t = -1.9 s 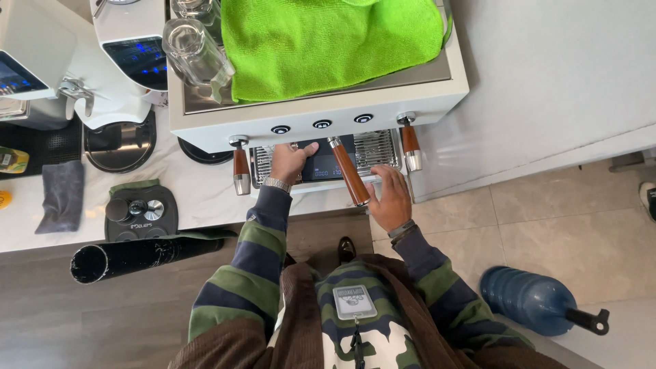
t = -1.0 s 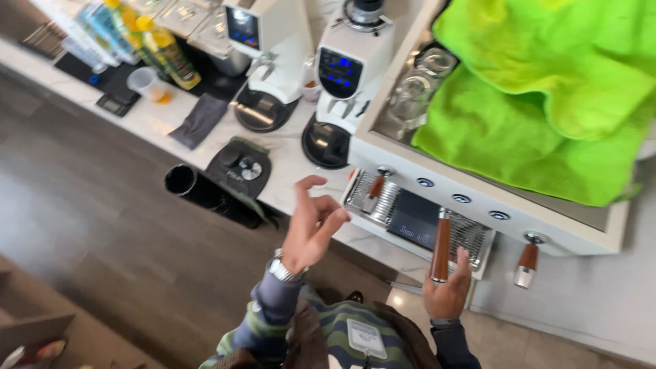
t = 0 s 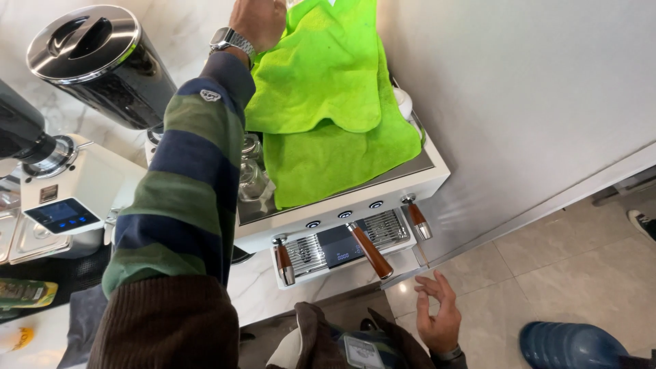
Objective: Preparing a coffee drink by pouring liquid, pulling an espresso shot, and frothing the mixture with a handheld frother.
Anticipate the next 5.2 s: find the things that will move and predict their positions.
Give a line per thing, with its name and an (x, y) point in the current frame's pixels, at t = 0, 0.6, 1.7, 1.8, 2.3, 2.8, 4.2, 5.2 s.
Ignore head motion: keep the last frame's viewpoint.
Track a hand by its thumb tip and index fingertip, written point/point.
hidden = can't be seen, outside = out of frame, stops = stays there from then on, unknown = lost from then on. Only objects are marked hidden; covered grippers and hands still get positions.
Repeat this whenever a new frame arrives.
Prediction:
small clear shot glass: hidden outside hidden hidden (320, 315) (325, 225) (331, 230) (331, 230)
bright green microfiber cloth: (318, 67) (324, 67) (318, 110) (318, 110) hidden hidden hidden hidden
right hand: (420, 291)/(434, 271) (479, 317)/(471, 304) (449, 276)/(438, 271) (428, 270)/(415, 268) (409, 267)/(400, 265) (415, 309)/(410, 287) (398, 247)/(390, 240) (391, 230)/(379, 216)

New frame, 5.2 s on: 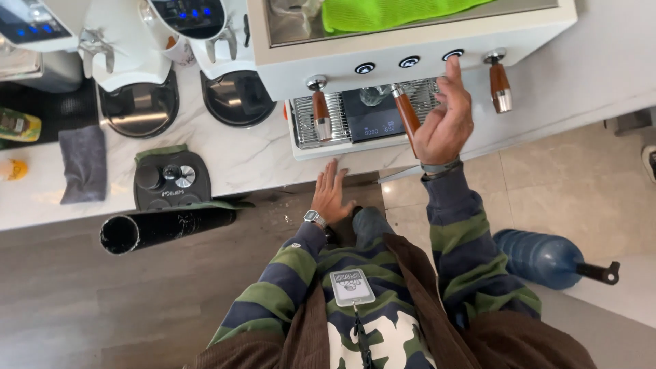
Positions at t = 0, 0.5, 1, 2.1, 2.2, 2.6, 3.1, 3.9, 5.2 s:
left hand: (355, 202)/(347, 169) (353, 177)/(354, 174) (349, 201)/(345, 187) (353, 215)/(339, 207) (352, 214)/(340, 205) stops
right hand: (448, 102)/(443, 78) (437, 100)/(436, 76) (425, 104)/(414, 105) (416, 102)/(416, 107) (412, 100)/(411, 106) (416, 93)/(412, 104) stops

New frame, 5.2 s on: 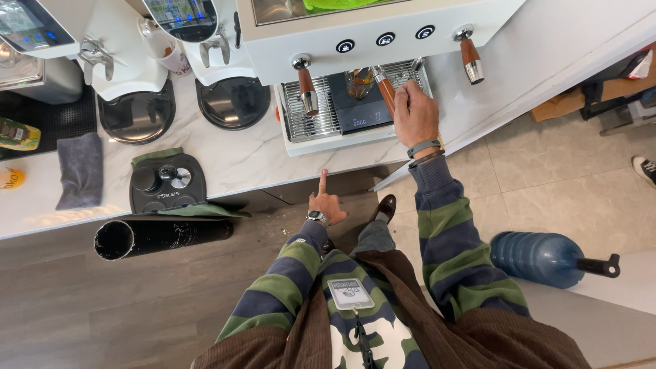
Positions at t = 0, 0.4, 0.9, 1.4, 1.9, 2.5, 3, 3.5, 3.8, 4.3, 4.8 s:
right hand: (404, 90)/(400, 100) (403, 89)/(399, 100) (403, 89)/(399, 99) (404, 87)/(398, 99) (402, 89)/(398, 99) (404, 88)/(401, 98) (403, 88)/(400, 97) (396, 123)/(395, 118) (353, 191)/(355, 188) (352, 194)/(348, 196) (358, 202)/(349, 181)

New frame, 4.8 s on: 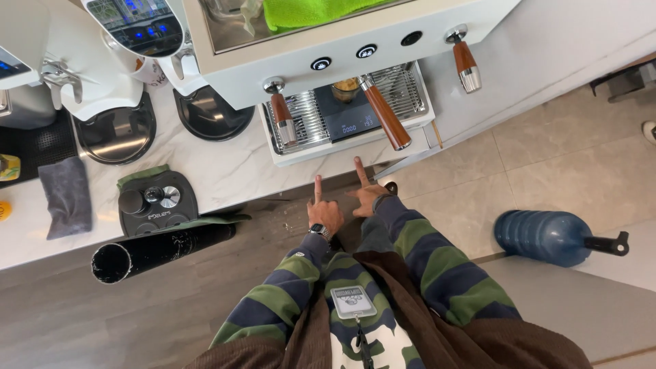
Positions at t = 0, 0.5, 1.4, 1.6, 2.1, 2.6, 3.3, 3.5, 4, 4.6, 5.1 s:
left hand: (341, 212)/(332, 210) (341, 211)/(330, 208) (341, 213)/(330, 208) (338, 209)/(331, 215) (338, 209)/(332, 214) (343, 211)/(331, 214) (348, 214)/(341, 204) (338, 212)/(341, 204) (333, 211)/(313, 171) (323, 217)/(329, 213) (330, 212)/(338, 205)
right hand: (353, 206)/(342, 183) (358, 209)/(355, 162) (403, 135)/(397, 121) (391, 110)/(395, 81) (390, 100)/(414, 56) (391, 100)/(413, 55) (398, 107)/(415, 57) (399, 107)/(416, 56) (403, 111)/(416, 57) (405, 107)/(420, 55) (397, 100)/(418, 47)

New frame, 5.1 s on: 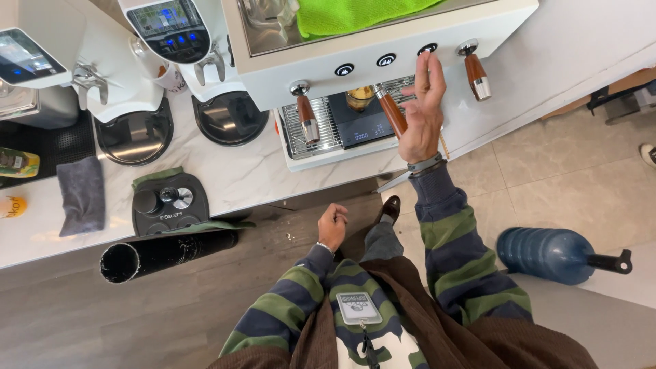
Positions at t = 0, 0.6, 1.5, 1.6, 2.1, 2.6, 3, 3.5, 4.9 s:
small clear shot glass: (360, 98) (360, 98) (358, 101) (358, 101) (356, 102) (356, 102) (351, 107) (236, 178) outside
flat black coffee scale: (361, 119) (361, 119) (361, 119) (361, 119) (361, 119) (372, 132) (377, 198) (280, 208) hidden
left hand: (336, 218)/(345, 212) (361, 223)/(349, 228) (372, 116)/(346, 90) (372, 116)/(346, 92) (371, 116)/(350, 91) (368, 119)/(349, 96) (360, 120)/(343, 106) (263, 192)/(228, 167) outside
right hand: (411, 108)/(432, 60) (417, 151)/(413, 155) (397, 143)/(398, 138) (396, 142)/(397, 138) (391, 139)/(393, 139) (386, 135)/(388, 138) (404, 209)/(403, 201) (313, 209)/(317, 203) unknown

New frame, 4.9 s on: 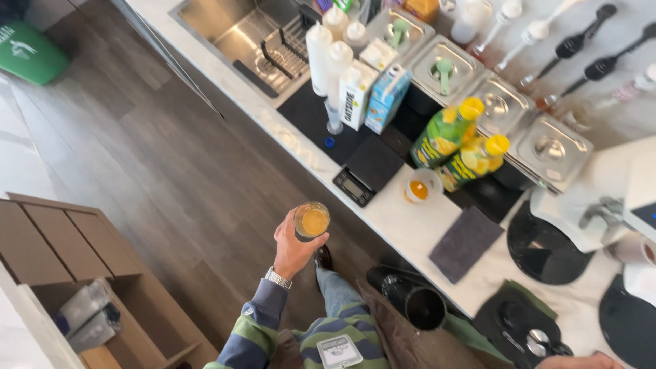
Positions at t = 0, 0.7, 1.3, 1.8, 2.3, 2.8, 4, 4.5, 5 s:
small clear shot glass: (312, 220) (289, 108) (310, 104) stops
clear plastic cup with orange liquid: (422, 187) (422, 187) (425, 183) (362, 154) (243, 21) outside (247, 12) (240, 13) (243, 21)
left hand: (329, 237)/(305, 207) (297, 133)/(291, 107) (305, 132)/(304, 96) (281, 124)/(292, 97) (233, 22)/outside outside (235, 11)/outside (235, 10)/outside (237, 18)/outside

